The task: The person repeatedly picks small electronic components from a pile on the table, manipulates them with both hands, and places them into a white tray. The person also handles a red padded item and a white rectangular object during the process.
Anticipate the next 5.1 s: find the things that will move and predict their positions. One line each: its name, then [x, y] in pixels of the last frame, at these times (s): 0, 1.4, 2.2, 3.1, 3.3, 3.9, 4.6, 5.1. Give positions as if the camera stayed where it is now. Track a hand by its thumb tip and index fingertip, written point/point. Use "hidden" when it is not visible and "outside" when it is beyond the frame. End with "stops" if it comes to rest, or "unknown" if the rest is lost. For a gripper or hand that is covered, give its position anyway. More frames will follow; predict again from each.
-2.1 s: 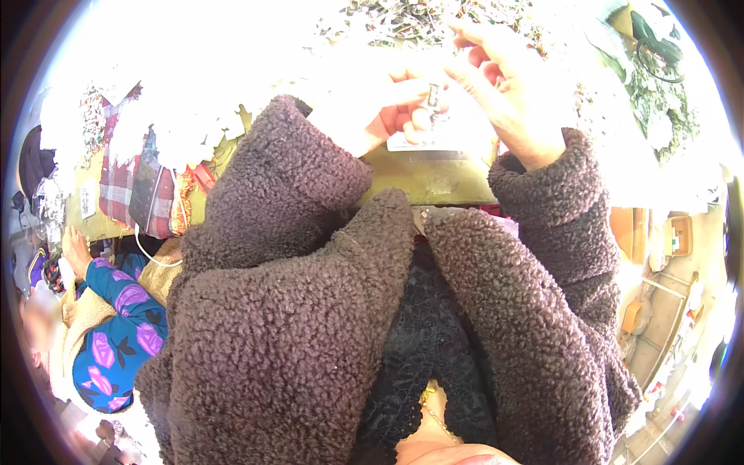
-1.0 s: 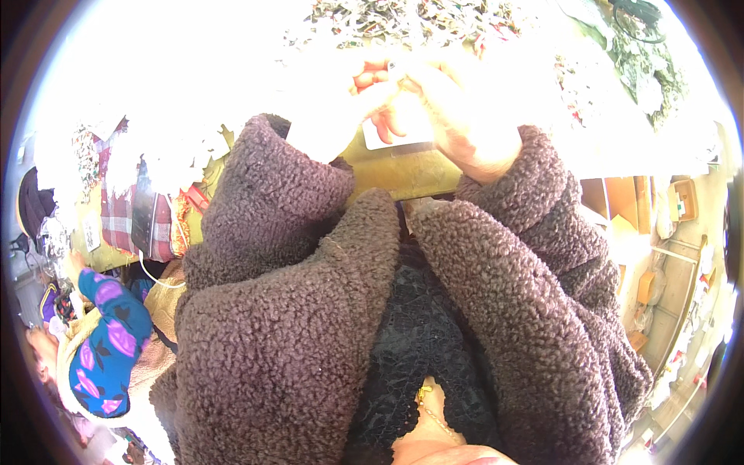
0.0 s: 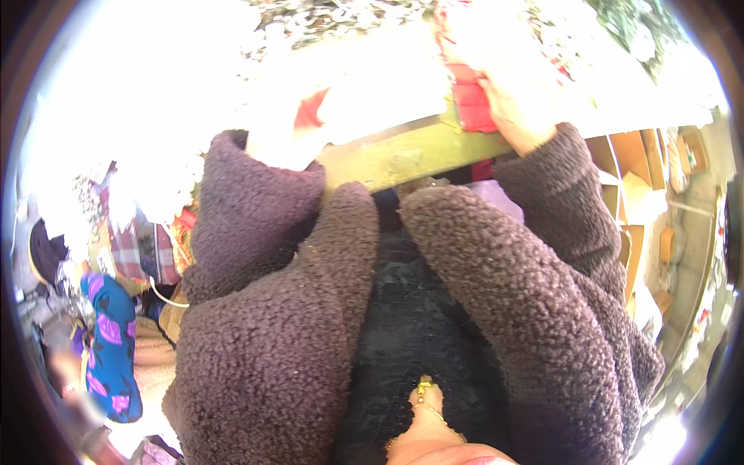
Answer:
small silver metal jewelry piece: hidden hidden hidden hidden hidden outside [351, 59] [329, 47]
left hand: [344, 109]/[338, 95] [326, 63]/[352, 69] [277, 42]/[261, 55] [259, 59]/[277, 59] [239, 60]/[257, 57] [273, 50]/[301, 41] [282, 68]/[297, 42] [319, 57]/[329, 46]
right hand: [486, 80]/[488, 76] [379, 83]/[372, 70] outside [312, 49]/[296, 27] [311, 28]/[298, 18] outside [366, 61]/[354, 50] [337, 69]/[324, 39]

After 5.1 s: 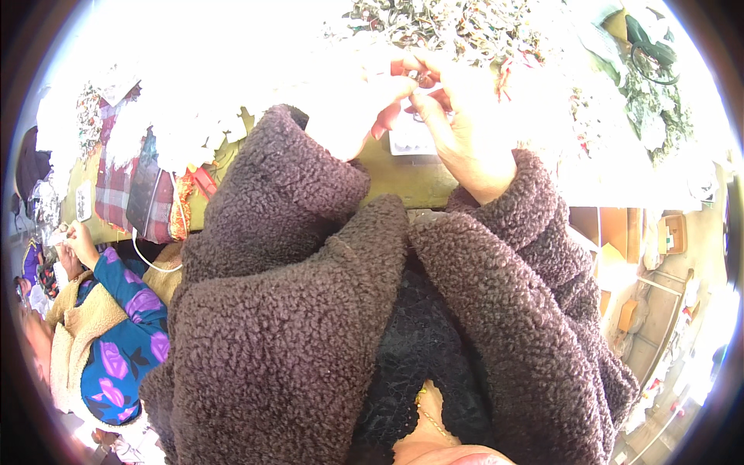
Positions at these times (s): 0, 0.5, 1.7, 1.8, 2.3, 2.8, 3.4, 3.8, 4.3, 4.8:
small silver metal jewelry piece: [421, 79] [423, 88] [425, 91] [433, 87] [418, 83] [409, 81] [408, 90] [406, 91] [407, 95] [409, 98]
left hand: [411, 85]/[419, 76] [412, 85]/[411, 88] [405, 88]/[418, 78] [412, 94]/[423, 82] [412, 88]/[414, 81] [398, 66]/[405, 86] [401, 74]/[411, 82] [392, 78]/[404, 79] [399, 92]/[405, 85] [387, 83]/[396, 85]
right hand: [420, 102]/[418, 69] [427, 103]/[423, 76] [439, 89]/[433, 100] [444, 90]/[436, 99] [437, 97]/[426, 82] [425, 91]/[419, 82] [418, 95]/[426, 87] [417, 105]/[418, 103] [421, 103]/[426, 96] [425, 109]/[426, 102]

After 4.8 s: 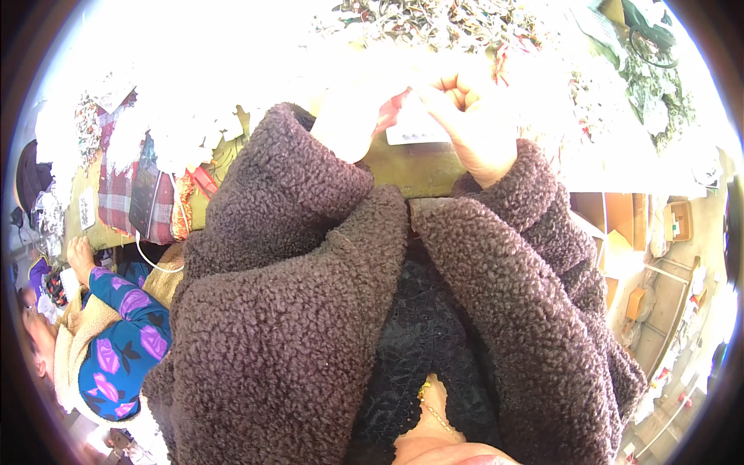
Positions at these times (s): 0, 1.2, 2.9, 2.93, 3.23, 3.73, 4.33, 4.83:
small silver metal jewelry piece: [410, 88] [434, 88] hidden hidden hidden hidden [413, 80] [412, 79]
left hand: [388, 75]/[397, 77] [413, 78]/[439, 72] [358, 75]/[380, 70] [357, 75]/[379, 70] [355, 69]/[377, 69] [362, 74]/[380, 66] [390, 73]/[408, 65] [392, 72]/[411, 63]
right hand: [427, 99]/[428, 92] [439, 84]/[445, 48] [443, 89]/[441, 82] [441, 88]/[439, 81] [438, 94]/[441, 84] [439, 111]/[442, 99] [430, 84]/[427, 68] [425, 86]/[421, 71]

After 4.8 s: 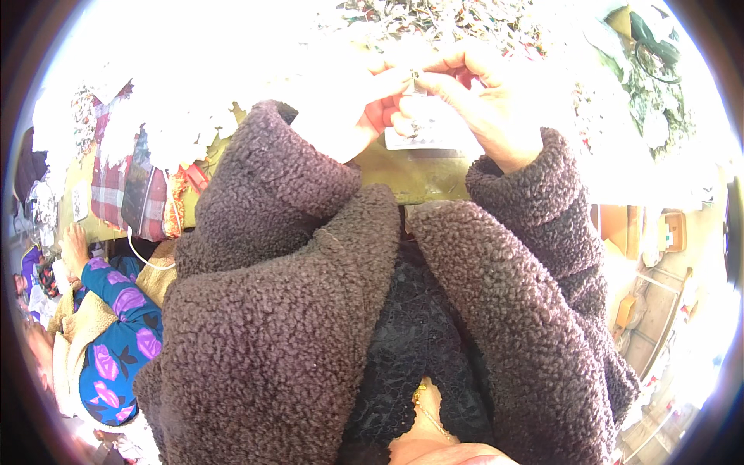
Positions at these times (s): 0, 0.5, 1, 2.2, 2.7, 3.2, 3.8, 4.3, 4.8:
small silver metal jewelry piece: [414, 79] [403, 75] hidden [402, 86] [416, 104] [405, 99] [397, 93] stops
left hand: [394, 70]/[414, 62] [375, 78]/[400, 63] [387, 102]/[400, 77] [365, 77]/[394, 73] [404, 95]/[420, 83] [394, 82]/[406, 79] [393, 91]/[398, 83] [388, 89]/[396, 78] [392, 98]/[414, 76]
right hand: [427, 86]/[423, 71] [421, 74]/[422, 76] [430, 120]/[433, 109] [406, 96]/[409, 75] [425, 76]/[418, 63] [416, 110]/[415, 86] [364, 99]/[361, 93] [523, 123]/[525, 106] [544, 125]/[545, 120]

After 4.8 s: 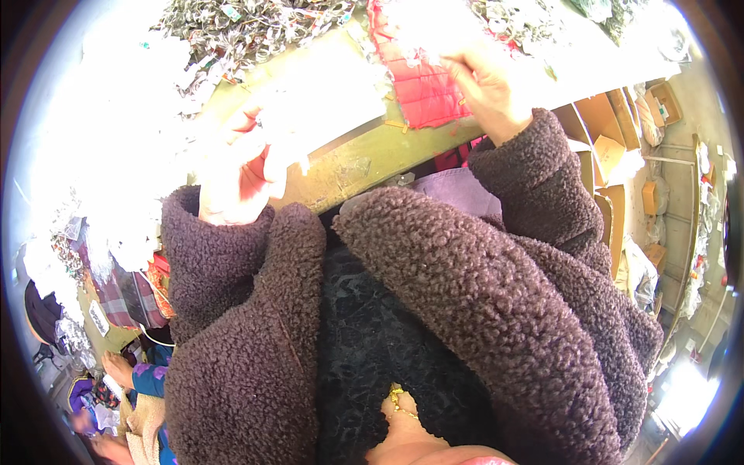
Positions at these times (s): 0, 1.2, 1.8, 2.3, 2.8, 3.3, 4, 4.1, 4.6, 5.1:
small silver metal jewelry piece: [260, 121] [267, 123] [270, 119] [291, 123] [311, 133] [317, 143] hidden hidden hidden hidden
left hand: [257, 132]/[274, 95] [265, 129]/[284, 96] [268, 124]/[289, 95] [283, 125]/[304, 106] [294, 117]/[315, 110] [301, 113]/[322, 116] [246, 95]/[246, 88] [243, 91]/[239, 81] [218, 79]/[219, 78] [221, 80]/[235, 66]
right hand: [449, 62]/[447, 56] [463, 67]/[463, 61] [422, 57]/[428, 54] [403, 69]/[393, 54] [334, 106]/[320, 98] [336, 117]/[333, 107] [452, 8]/outside outside [370, 49]/[352, 17] [266, 70]/[244, 24]

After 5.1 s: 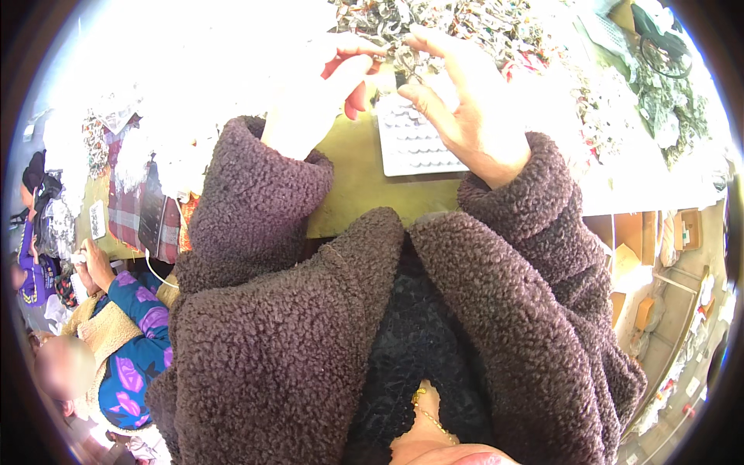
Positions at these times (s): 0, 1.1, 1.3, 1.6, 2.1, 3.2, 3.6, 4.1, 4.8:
silver chain with green stones: [403, 63] [427, 99] [422, 98] [405, 90] [408, 109] [417, 106] [413, 96] [417, 91] [433, 105]
left hand: [364, 65]/[377, 59] [397, 89]/[408, 90] [397, 97]/[401, 88] [384, 96]/[388, 86] [387, 101]/[402, 100] [384, 98]/[399, 92] [386, 99]/[383, 73] [397, 108]/[397, 92] [397, 102]/[414, 106]
right hand: [415, 81]/[417, 35] [451, 67]/[447, 42] [452, 71]/[442, 48] [429, 85]/[422, 63] [428, 109]/[423, 86] [434, 99]/[428, 88] [431, 95]/[431, 83] [440, 104]/[438, 76] [454, 99]/[451, 80]

